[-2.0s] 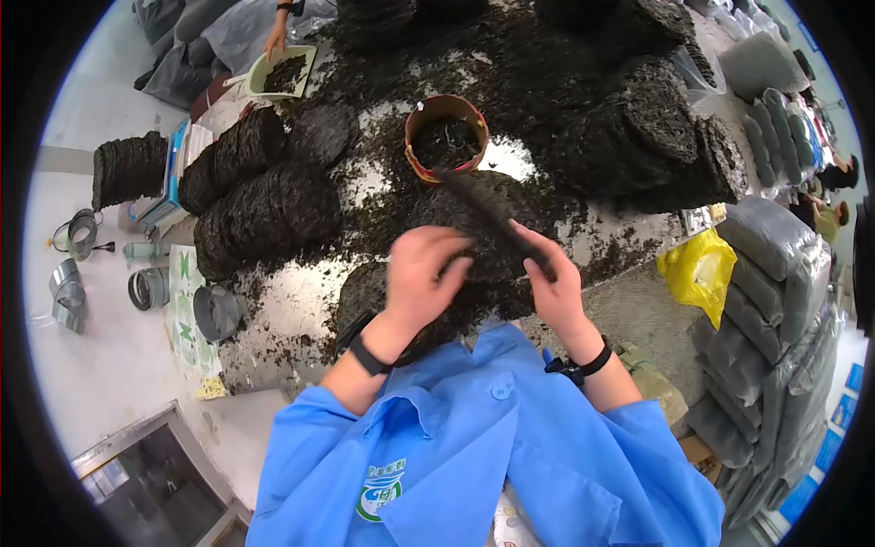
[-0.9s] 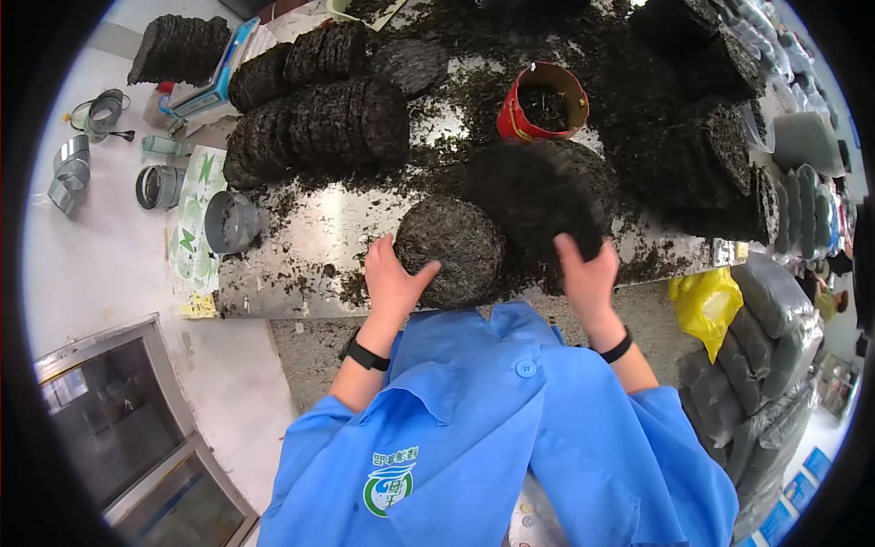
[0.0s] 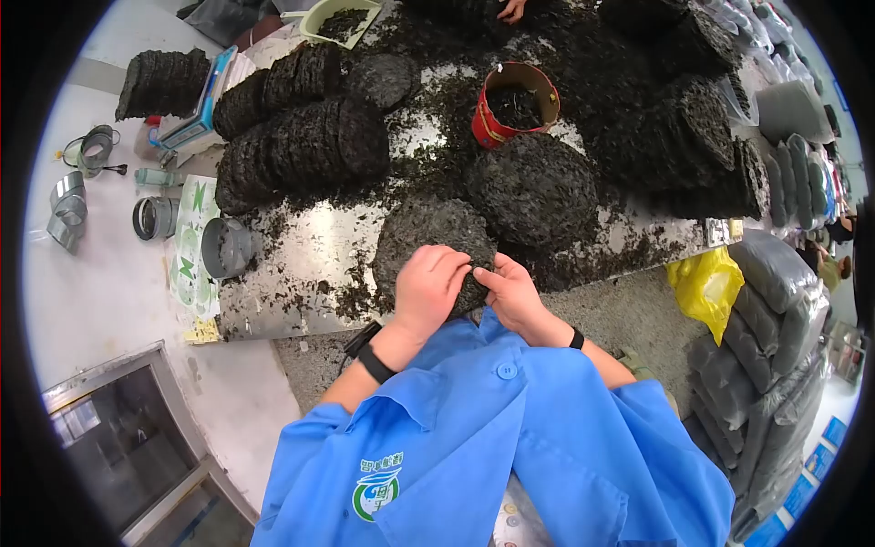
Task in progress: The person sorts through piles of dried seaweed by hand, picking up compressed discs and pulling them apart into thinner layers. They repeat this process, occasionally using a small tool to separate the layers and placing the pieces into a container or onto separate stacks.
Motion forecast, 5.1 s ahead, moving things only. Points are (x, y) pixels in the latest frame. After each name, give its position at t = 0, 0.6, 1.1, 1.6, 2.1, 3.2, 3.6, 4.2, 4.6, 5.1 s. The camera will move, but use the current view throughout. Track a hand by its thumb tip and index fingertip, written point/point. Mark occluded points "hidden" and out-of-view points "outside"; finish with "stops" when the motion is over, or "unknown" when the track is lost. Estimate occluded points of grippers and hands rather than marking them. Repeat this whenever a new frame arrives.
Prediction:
round dried seaweed disc: (435, 256) (467, 247) (535, 189) (524, 191) stops
round dried seaweed disc: hidden hidden (465, 244) (432, 256) (444, 235) (551, 147) (544, 157) (571, 128) (559, 128) (588, 125)
left hand: (465, 267)/(463, 262) (510, 222)/(502, 217) (446, 115)/(440, 122) (408, 241)/(384, 230) (380, 230)/(379, 229) (490, 226)/(489, 219) (507, 224)/(505, 223) (553, 164)/(551, 155) (550, 142)/(548, 143) (539, 94)/(537, 89)
right hand: (475, 271)/(474, 262) (516, 258)/(514, 247) (571, 252)/(564, 215) (474, 309)/(453, 259) (505, 250)/(500, 228) (579, 174)/(579, 166) (573, 176)/(575, 174) (587, 167)/(587, 153) (581, 161)/(578, 150) (599, 157)/(598, 148)

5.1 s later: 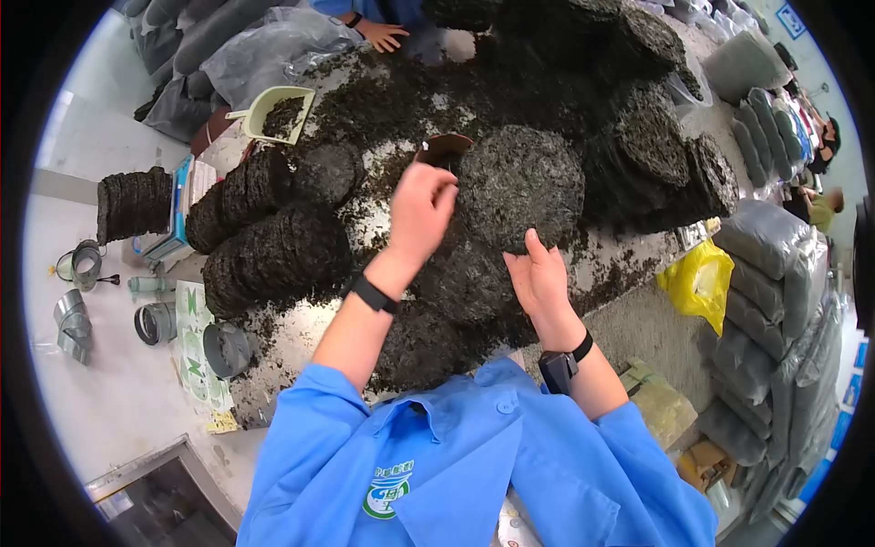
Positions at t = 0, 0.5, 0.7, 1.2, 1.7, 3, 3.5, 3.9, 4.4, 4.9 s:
round dried seaweed disc: (521, 189) (471, 141) (503, 143) (469, 259) (469, 259) hidden hidden hidden hidden hidden
round dried seaweed disc: (413, 346) (413, 346) (413, 346) (413, 346) (390, 346) (458, 265) (478, 209) (473, 276) stops
round dried seaweed disc: hidden hidden hidden hidden hidden (389, 349) (389, 349) (389, 349) (385, 346) (442, 203)
left hand: (453, 189)/(450, 184) (451, 184)/(448, 183) (422, 162)/(418, 158) (396, 360)/(364, 333) (340, 348)/(348, 340) (358, 335)/(365, 313) (504, 329)/(504, 327) (379, 350)/(342, 340) (364, 355)/(340, 348) (427, 327)/(425, 324)
right hand: (530, 230)/(530, 218) (478, 179)/(481, 169) (508, 183)/(510, 169) (465, 382)/(439, 363) (413, 395)/(387, 356) (472, 297)/(467, 276) (506, 228)/(496, 216) (508, 343)/(493, 304) (419, 392)/(382, 356) (461, 242)/(452, 225)

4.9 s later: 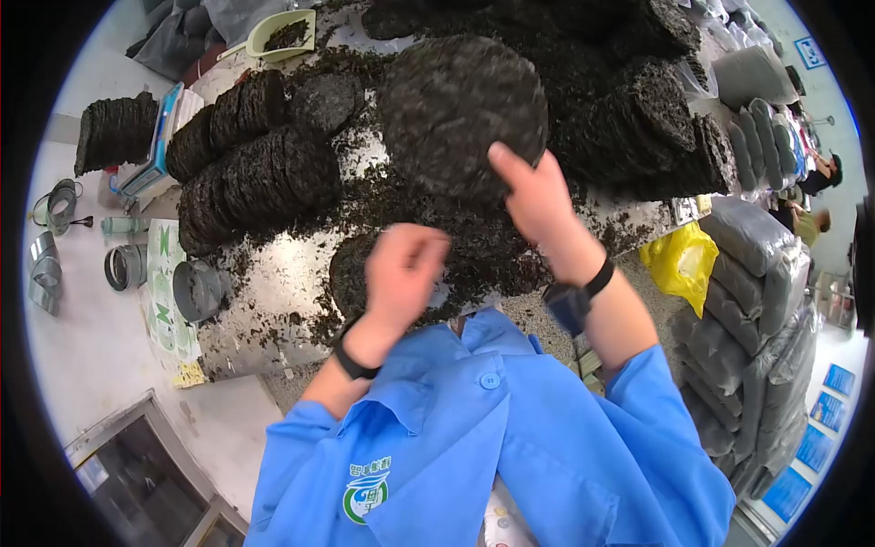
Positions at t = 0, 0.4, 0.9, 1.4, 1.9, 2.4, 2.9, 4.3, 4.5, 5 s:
round dried seaweed disc: (463, 118) (450, 131) (508, 82) (625, 188) (578, 185) (575, 178) (538, 166) (476, 210) (463, 223) (427, 241)
stack of dried seaweed discs: (473, 234) (473, 234) (473, 234) (473, 234) (473, 234) (473, 234) (473, 234) (508, 202) (512, 212) (514, 222)
left hand: (438, 242)/(437, 239) (513, 247)/(512, 239) (456, 174)/(453, 175) (517, 176)/(522, 167) (514, 183)/(525, 168) (474, 99)/(478, 93) (440, 179)/(425, 168) (494, 221)/(473, 187) (474, 219)/(452, 198) (413, 221)/(423, 221)
right hand: (491, 146)/(479, 132) (482, 142)/(475, 135) (568, 104)/(538, 91) (639, 214)/(622, 192) (591, 203)/(576, 181) (597, 195)/(575, 173) (579, 190)/(558, 176) (581, 185)/(565, 196) (560, 233)/(559, 204) (604, 194)/(583, 190)

